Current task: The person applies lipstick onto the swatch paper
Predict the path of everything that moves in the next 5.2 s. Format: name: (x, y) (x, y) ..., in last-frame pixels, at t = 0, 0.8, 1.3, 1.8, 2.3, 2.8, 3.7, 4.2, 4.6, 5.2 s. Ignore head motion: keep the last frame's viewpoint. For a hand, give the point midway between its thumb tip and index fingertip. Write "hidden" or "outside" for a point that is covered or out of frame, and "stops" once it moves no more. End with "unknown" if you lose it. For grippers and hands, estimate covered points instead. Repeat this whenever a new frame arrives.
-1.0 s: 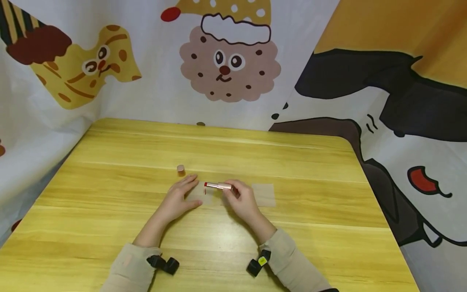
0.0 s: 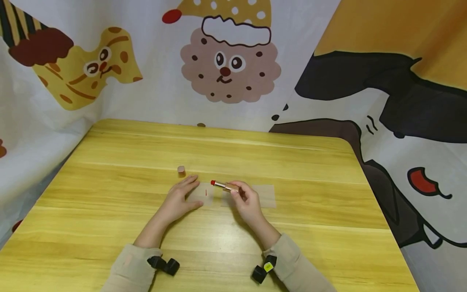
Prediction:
red lipstick in gold tube: (225, 187) (237, 185) (248, 185) (257, 186) (260, 188) (259, 190) (253, 188) (249, 189) stops
left hand: (201, 192) (212, 189) (224, 191) (231, 192) stops
right hand: (231, 188) (244, 188) (254, 188) (264, 190) (266, 192) (266, 193) (260, 190) (256, 190) stops

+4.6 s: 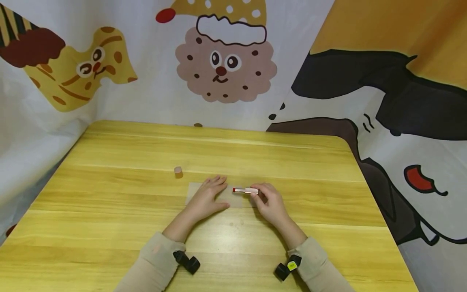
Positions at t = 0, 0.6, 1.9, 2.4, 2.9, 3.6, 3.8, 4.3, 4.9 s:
red lipstick in gold tube: (246, 191) (246, 192) (246, 196) (247, 194) (249, 191) (254, 191) (257, 191) (263, 190) (271, 190)
right hand: (252, 192) (251, 192) (250, 197) (252, 195) (255, 193) (261, 193) (264, 192) (270, 192) (279, 193)

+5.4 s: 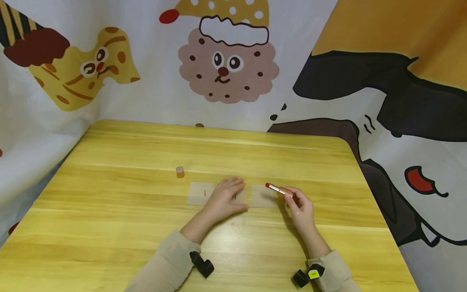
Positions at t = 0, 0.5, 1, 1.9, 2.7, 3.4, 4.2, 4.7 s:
left hand: (248, 196) (257, 196) (258, 196) unknown

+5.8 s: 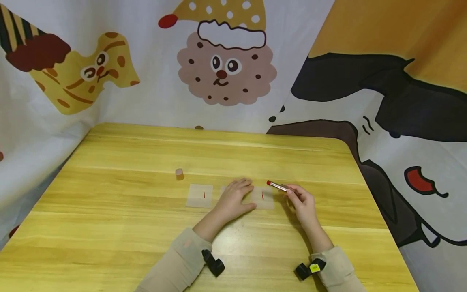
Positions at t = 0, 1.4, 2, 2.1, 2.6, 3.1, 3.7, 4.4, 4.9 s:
red lipstick in gold tube: (280, 187) (274, 182) (270, 181) (269, 181) (263, 183) (261, 184) (260, 187) stops
left hand: (257, 197) (255, 180) (255, 177) (255, 176) (256, 177) (257, 179) (259, 184) stops
right hand: (288, 190) (283, 186) (278, 185) (278, 185) (272, 186) (269, 187) (268, 190) (266, 194) (266, 196)

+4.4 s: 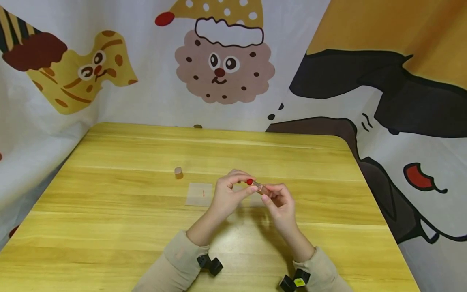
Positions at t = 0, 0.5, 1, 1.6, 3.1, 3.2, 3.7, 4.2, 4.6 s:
left hand: (258, 185) (258, 185) (258, 183) (258, 184) (257, 186) (257, 185) (256, 183) (234, 166) (213, 155)

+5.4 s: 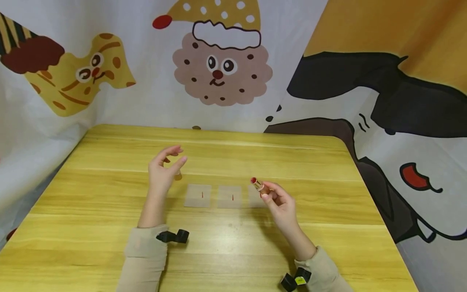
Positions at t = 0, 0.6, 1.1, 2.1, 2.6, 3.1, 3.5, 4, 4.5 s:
rose gold lipstick cap: (178, 176) (178, 176) (178, 176) (177, 174) (178, 172) (177, 167) (176, 160) (187, 160) (195, 164)
left hand: (183, 152) (176, 160) (177, 167) (180, 173) (179, 170) (177, 163) (176, 157) (186, 156) (195, 160)

